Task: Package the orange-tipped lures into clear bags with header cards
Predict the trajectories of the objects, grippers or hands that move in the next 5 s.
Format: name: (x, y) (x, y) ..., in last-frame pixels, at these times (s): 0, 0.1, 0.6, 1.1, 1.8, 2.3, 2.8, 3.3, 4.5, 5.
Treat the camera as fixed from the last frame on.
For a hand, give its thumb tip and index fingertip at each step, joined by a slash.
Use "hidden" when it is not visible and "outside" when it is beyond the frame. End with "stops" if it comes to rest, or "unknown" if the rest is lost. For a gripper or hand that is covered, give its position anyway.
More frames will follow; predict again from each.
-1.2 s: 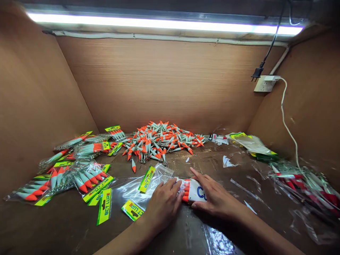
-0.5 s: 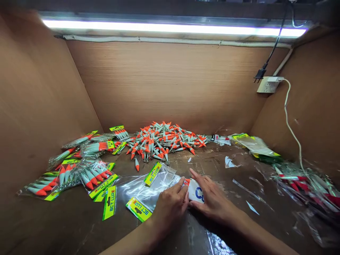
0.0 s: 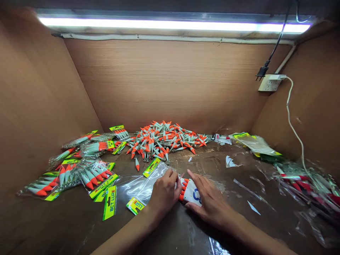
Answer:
white cardboard sleeve with blue lettering: (192, 193) (192, 192) (193, 185) (196, 187) (200, 185) (198, 185) (195, 190) (194, 189) (169, 139) (138, 138)
clear bag with yellow-green header card: (161, 174) (165, 172) (172, 178) (170, 180) (171, 181) (169, 179) (164, 180) (174, 185) (174, 159) (156, 163)
bunch of five orange-tipped lures: (184, 190) (185, 185) (187, 185) (188, 186) (190, 185) (188, 184) (184, 187) (184, 190) hidden hidden
left hand: (178, 182)/(179, 185) (181, 185)/(183, 187) (176, 194)/(176, 171) (180, 207)/(180, 179) (182, 212)/(181, 179) (183, 209)/(181, 179) (184, 202)/(185, 177) (186, 216)/(190, 172) (185, 156)/(184, 142) (150, 146)/(151, 135)
right hand: (191, 204)/(189, 172) (191, 203)/(188, 172) (195, 198)/(190, 184) (198, 197)/(192, 172) (199, 194)/(195, 172) (197, 195)/(194, 171) (193, 199)/(188, 178) (195, 206)/(188, 186) (214, 179)/(223, 154) (203, 182)/(206, 158)

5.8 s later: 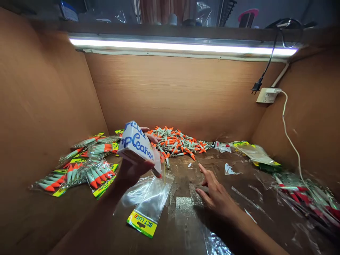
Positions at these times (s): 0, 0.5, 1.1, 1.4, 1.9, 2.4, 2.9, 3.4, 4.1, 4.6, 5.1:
white cardboard sleeve with blue lettering: (139, 147) (156, 160) (170, 160) (200, 152) (204, 165) stops
clear bag with yellow-green header card: (159, 169) (159, 201) (154, 208) (157, 208) (160, 219) (171, 218) (171, 218) (172, 220) (172, 219) (172, 221) (169, 222)
bunch of five orange-tipped lures: hidden (159, 197) (154, 204) (157, 203) (161, 213) (173, 213) (175, 213) (175, 215) (175, 214) (175, 215) (172, 216)
left hand: (158, 161)/(152, 138) (145, 155)/(165, 148) (146, 157)/(173, 166) (147, 156)/(170, 156) (157, 159)/(174, 161) (168, 199)/(168, 196) (171, 208)/(174, 196) (171, 209)/(175, 199) (171, 209)/(175, 198) (171, 210)/(174, 196) (173, 199)/(172, 196)
right hand: (201, 188)/(200, 165) (198, 175)/(198, 158) (171, 151)/(169, 143) (200, 145)/(201, 137) (166, 187)/(166, 189) (189, 185)/(189, 187) (186, 189)/(182, 186) (185, 190)/(183, 188) (185, 191)/(184, 190) (184, 192)/(181, 188) (181, 191)/(181, 189)

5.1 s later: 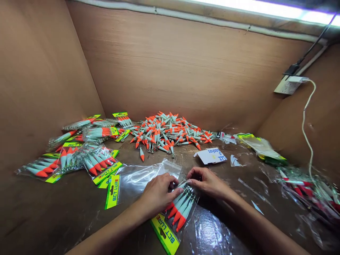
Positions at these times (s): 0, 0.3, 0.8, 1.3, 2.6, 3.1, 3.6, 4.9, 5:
clear bag with yellow-green header card: (177, 213) (177, 211) (176, 209) (177, 206) (178, 214) (178, 212) (179, 215) (190, 207) (192, 208)
bunch of five orange-tipped lures: (181, 208) (182, 206) (180, 204) (181, 199) (182, 208) (183, 205) (183, 209) (191, 202) (193, 202)
left hand: (182, 191)/(179, 187) (188, 183)/(184, 187) (186, 179)/(182, 182) (186, 176)/(182, 181) (185, 195)/(185, 178) (185, 194)/(186, 177) (186, 194)/(187, 175) (191, 193)/(190, 178) (197, 198)/(195, 194)
right hand: (189, 182)/(188, 180) (192, 180)/(190, 177) (191, 178)/(190, 180) (191, 175)/(192, 178) (192, 178)/(187, 173) (193, 180)/(190, 179) (190, 181)/(189, 184) (197, 175)/(189, 174) (197, 176)/(188, 175)

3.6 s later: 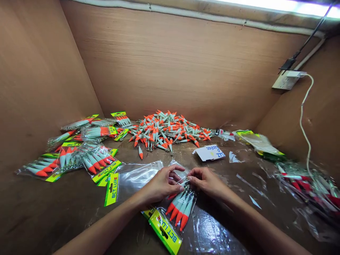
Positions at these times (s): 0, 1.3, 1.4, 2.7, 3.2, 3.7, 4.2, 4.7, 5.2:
clear bag with yellow-green header card: (177, 210) (188, 203) (189, 203) (183, 181) (184, 185) (184, 201) (180, 204) (177, 212) (185, 199)
bunch of five orange-tipped lures: (181, 205) (189, 197) (191, 198) (183, 178) (184, 181) (186, 195) (180, 199) (177, 207) (185, 194)
left hand: (184, 190)/(185, 172) (188, 189)/(188, 174) (194, 194)/(193, 190) (182, 173)/(179, 173) (187, 178)/(182, 182) (185, 170)/(188, 174) (179, 168)/(183, 171) (182, 176)/(186, 170) (180, 169)/(183, 163)
right hand: (188, 178)/(188, 181) (194, 172)/(187, 170) (194, 172)/(186, 172) (187, 174)/(185, 175) (196, 164)/(192, 161) (194, 170)/(196, 175) (181, 168)/(175, 165) (188, 158)/(186, 161) (250, 154)/(239, 149)

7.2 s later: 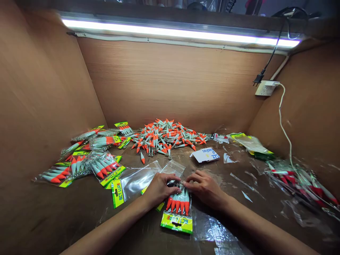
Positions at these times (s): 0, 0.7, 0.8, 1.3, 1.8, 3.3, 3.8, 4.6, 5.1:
white cardboard sleeve with blue lettering: (206, 155) (206, 155) (206, 155) (206, 155) (206, 155) (206, 155) (206, 155) (202, 154) (168, 167)
clear bag with yellow-green header card: (178, 206) (178, 207) (178, 205) (103, 135) (100, 140) stops
bunch of five orange-tipped lures: (178, 201) (178, 202) (178, 202) (102, 135) (98, 140) stops
single pale lure with hooks: hidden hidden hidden hidden hidden (186, 153) (263, 147) hidden hidden
left hand: (182, 192)/(182, 181) (180, 189)/(181, 173) (183, 194)/(184, 181) (111, 134)/(93, 123) (151, 161)/(157, 155) (156, 165)/(161, 161) unknown
right hand: (190, 186)/(182, 185) (201, 181)/(191, 173) (203, 178)/(195, 169) (212, 165)/(209, 154) (187, 132)/(183, 133) (186, 159)/(188, 157) (263, 151)/(260, 148) (206, 159)/(203, 152) (172, 158)/(171, 158)

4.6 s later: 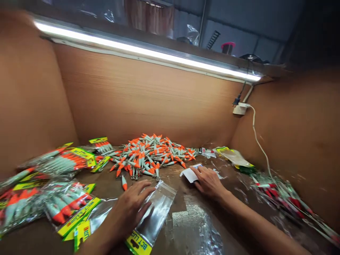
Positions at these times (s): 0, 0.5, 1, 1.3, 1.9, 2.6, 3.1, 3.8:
white cardboard sleeve with blue lettering: (193, 173) (159, 194) (167, 211) (167, 223) (165, 226) (166, 224) (162, 217) (165, 215)
single orange-tipped lure: hidden hidden hidden hidden (171, 180) (182, 186) (174, 209) (173, 218)
left hand: (148, 202)/(156, 191) (151, 216)/(149, 181) (157, 237)/(163, 193) (156, 253)/(166, 204) (151, 252)/(167, 205) (152, 247)/(164, 201) (156, 235)/(164, 196) (157, 233)/(164, 193)
right hand: (199, 179)/(195, 171) (163, 182)/(161, 181) (157, 170)/(154, 172) (157, 172)/(155, 172) (176, 184)/(177, 183) (187, 191)/(185, 191) (175, 218)/(173, 219) (193, 156)/(193, 158)

